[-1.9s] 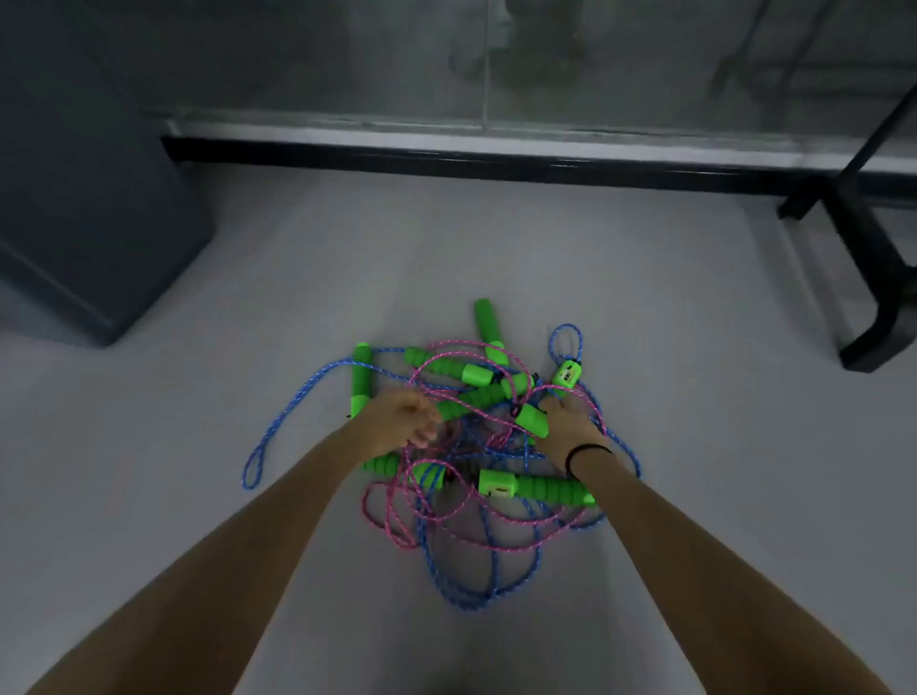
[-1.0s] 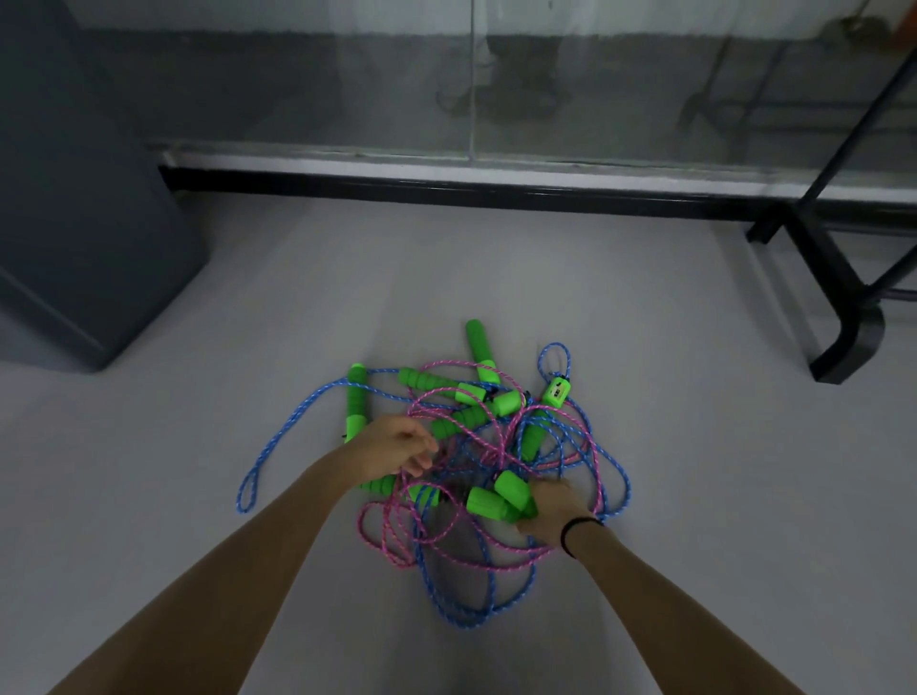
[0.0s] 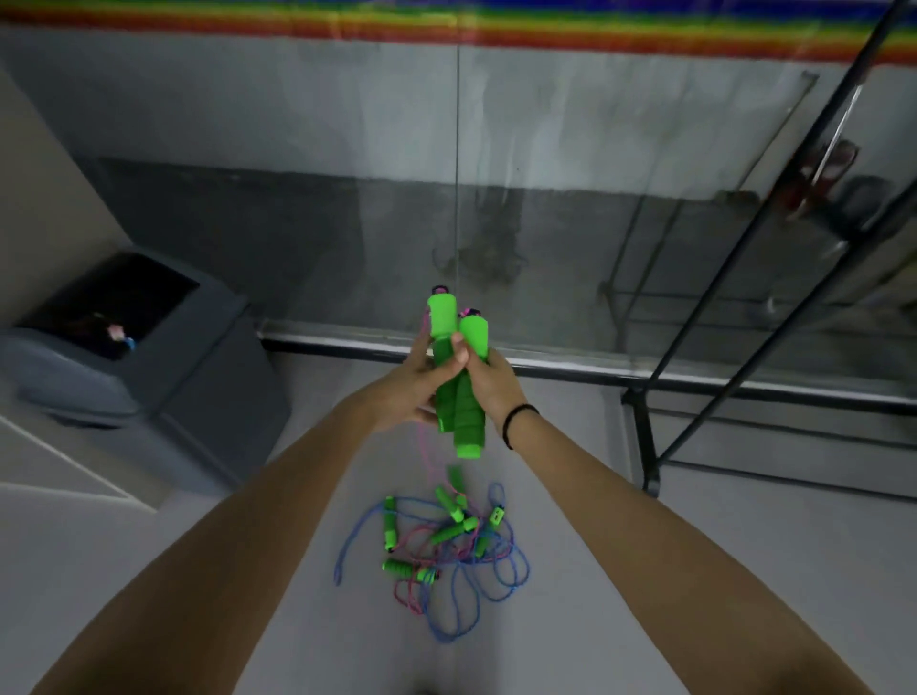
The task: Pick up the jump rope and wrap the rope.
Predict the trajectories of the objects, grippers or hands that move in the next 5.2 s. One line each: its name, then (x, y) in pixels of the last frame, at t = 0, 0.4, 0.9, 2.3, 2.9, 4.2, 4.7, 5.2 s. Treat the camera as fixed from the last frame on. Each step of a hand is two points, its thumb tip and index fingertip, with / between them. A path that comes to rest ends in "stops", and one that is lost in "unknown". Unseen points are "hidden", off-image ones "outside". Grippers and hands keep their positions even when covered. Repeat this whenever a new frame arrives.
pink jump rope with green handles: (458, 370) (463, 233) (490, 111) outside (495, 109) outside (512, 38) (546, 40)
left hand: (470, 351)/(456, 331) (487, 270)/(464, 198) (473, 218)/(516, 108) (530, 94)/outside (429, 154)/(462, 97) (540, 91)/outside (460, 132)/(464, 52) (509, 152)/(546, 58)
right hand: (451, 334)/(444, 351) (459, 184)/(452, 195) (647, 41)/(598, 126) outside (494, 79)/(532, 80) outside (513, 119)/(526, 163) (564, 4)/outside

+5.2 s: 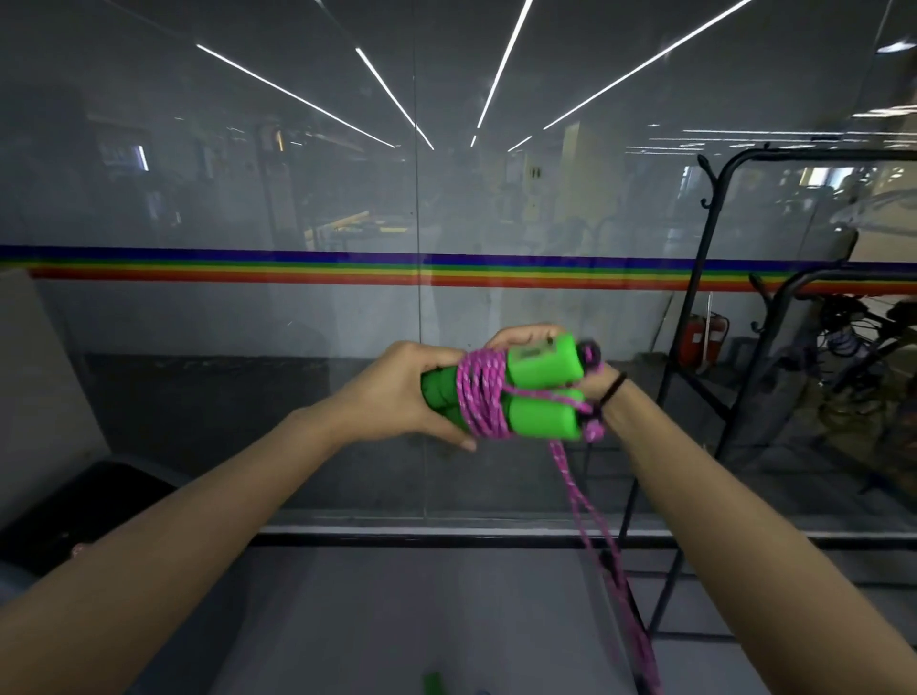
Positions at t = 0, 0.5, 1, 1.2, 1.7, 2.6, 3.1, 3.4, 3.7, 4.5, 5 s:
pink jump rope with green handles: (487, 394) (465, 341) (457, 396) (456, 445) (459, 362) (475, 478) (461, 375) (462, 365) (468, 373) (474, 379) (475, 378)
left hand: (475, 452)/(488, 401) (483, 392)/(447, 373) (421, 420)/(430, 372) (424, 444)/(444, 416) (473, 421)/(462, 399) (436, 492)/(449, 470) (484, 428)/(477, 412) (468, 394)/(462, 392) (477, 395)/(463, 371) (479, 385)/(486, 400) (490, 392)/(465, 383)
right hand: (494, 373)/(497, 372) (479, 372)/(492, 411) (464, 427)/(476, 435) (470, 438)/(476, 432) (475, 395)/(484, 423) (478, 430)/(474, 424) (491, 386)/(484, 398) (489, 383)/(488, 394) (493, 386)/(497, 392) (511, 324)/(500, 344) (494, 329)/(486, 358)

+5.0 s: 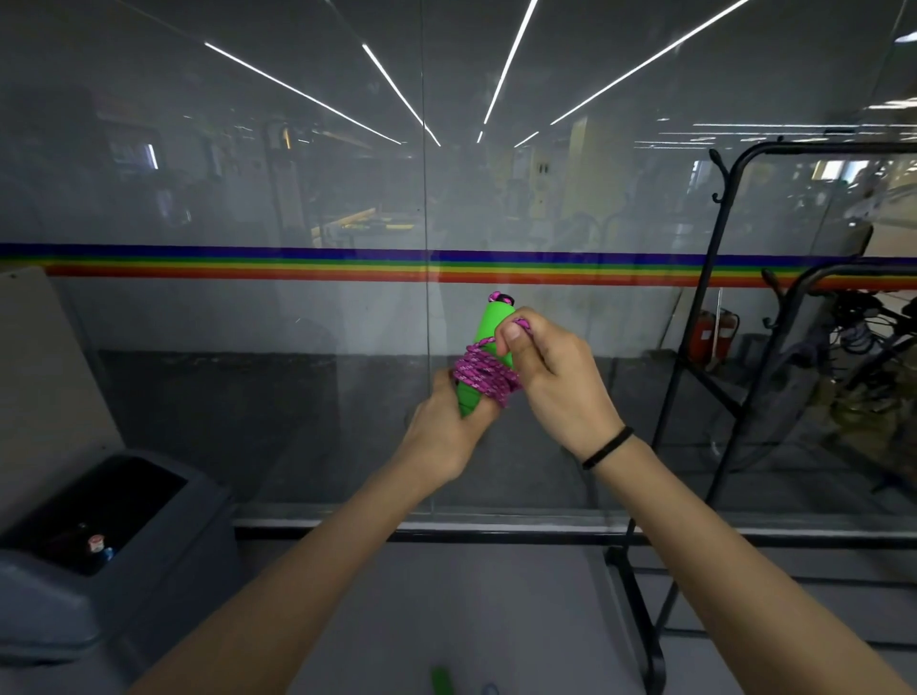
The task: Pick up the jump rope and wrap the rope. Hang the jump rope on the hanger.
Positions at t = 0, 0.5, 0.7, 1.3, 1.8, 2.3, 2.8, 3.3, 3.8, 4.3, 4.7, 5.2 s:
pink jump rope with green handles: (486, 373) (467, 368) (476, 366) (461, 349) (449, 351) (442, 354) (441, 359) (436, 355) (438, 373) (427, 377) (459, 395) (552, 402)
left hand: (500, 387)/(475, 378) (477, 381)/(463, 390) (478, 362)/(485, 391) (511, 379)/(467, 364) (501, 377)/(454, 362) (482, 384)/(435, 365) (464, 368)/(453, 386) (452, 363)/(430, 374) (480, 419)/(450, 396) (462, 425)/(443, 401) (501, 420)/(491, 421) (562, 381)/(536, 357)
right hand: (506, 324)/(498, 352) (488, 330)/(474, 345) (506, 319)/(482, 299) (484, 354)/(488, 344) (473, 365)/(483, 354) (473, 375)/(477, 364) (472, 367)/(481, 366) (463, 371)/(467, 365) (488, 344)/(487, 345) (485, 333)/(489, 328) (469, 335)/(475, 330) (557, 343)/(562, 341)

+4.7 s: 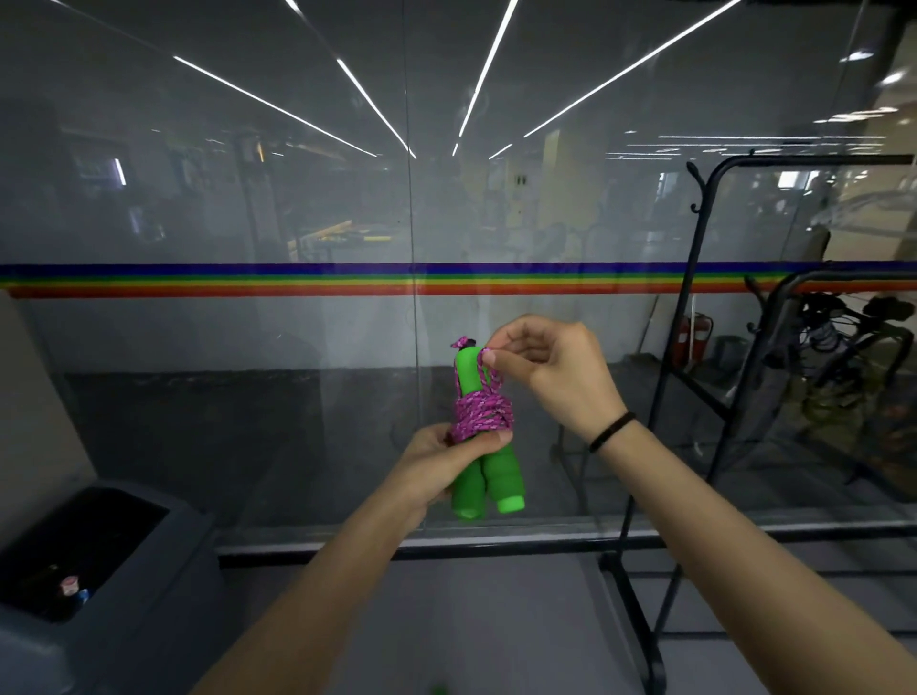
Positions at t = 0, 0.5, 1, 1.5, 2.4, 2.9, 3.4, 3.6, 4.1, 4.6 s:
pink jump rope with green handles: (481, 418) (567, 418) (638, 333) (647, 261) (680, 232) (679, 237) (685, 236) (685, 236) hidden hidden
left hand: (515, 438)/(500, 439) (569, 395)/(540, 371) (636, 316)/(634, 307) (653, 242)/(653, 238) (692, 208)/(696, 203) (683, 210)/(684, 210) (611, 273)/(614, 274) (560, 333)/(564, 329) (429, 519)/(440, 512) outside
right hand: (481, 354)/(489, 350) (563, 358)/(569, 356) (637, 300)/(639, 299) (658, 232)/(660, 232) (704, 200)/(703, 199) (697, 209)/(694, 209) (622, 270)/(617, 275) (577, 329)/(575, 337) (472, 508)/(473, 516) outside

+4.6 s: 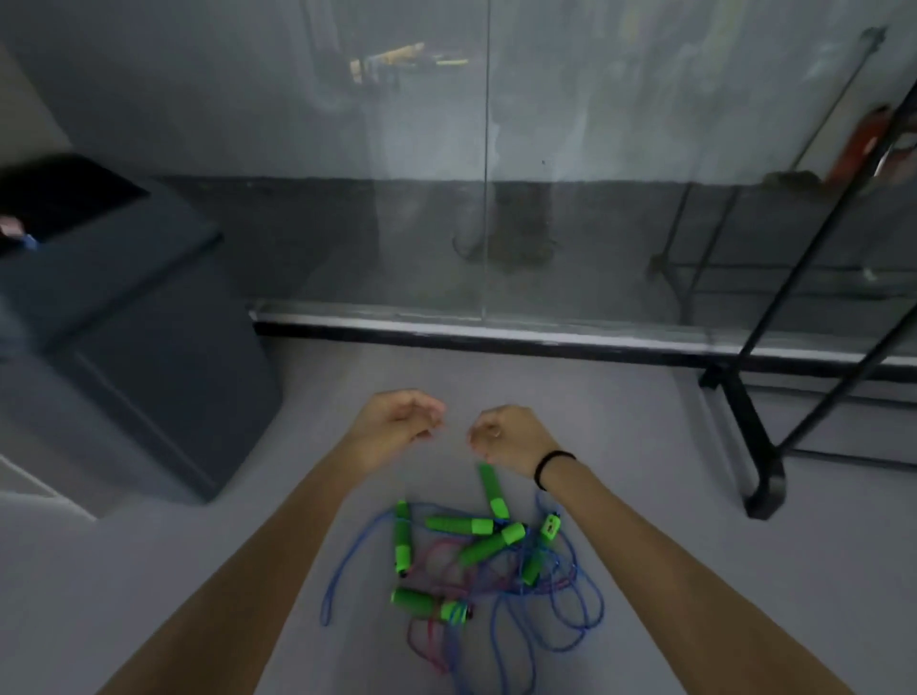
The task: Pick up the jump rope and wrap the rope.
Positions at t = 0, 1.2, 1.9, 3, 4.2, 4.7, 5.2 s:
blue jump rope with green handles: (519, 550) (506, 555) (523, 538) (591, 558) (495, 522) (495, 512) (491, 523)
left hand: (432, 419)/(443, 412) (444, 512)/(452, 509) (447, 516)/(456, 514) (451, 522)/(458, 520) (478, 522)/(474, 512) (461, 501)/(457, 491) (473, 494)/(482, 504)
right hand: (474, 438)/(474, 451) (493, 545)/(487, 536) (529, 527)/(518, 505) (581, 547)/(614, 568) (485, 514)/(490, 516) (508, 513)/(511, 517) (476, 516)/(473, 513)

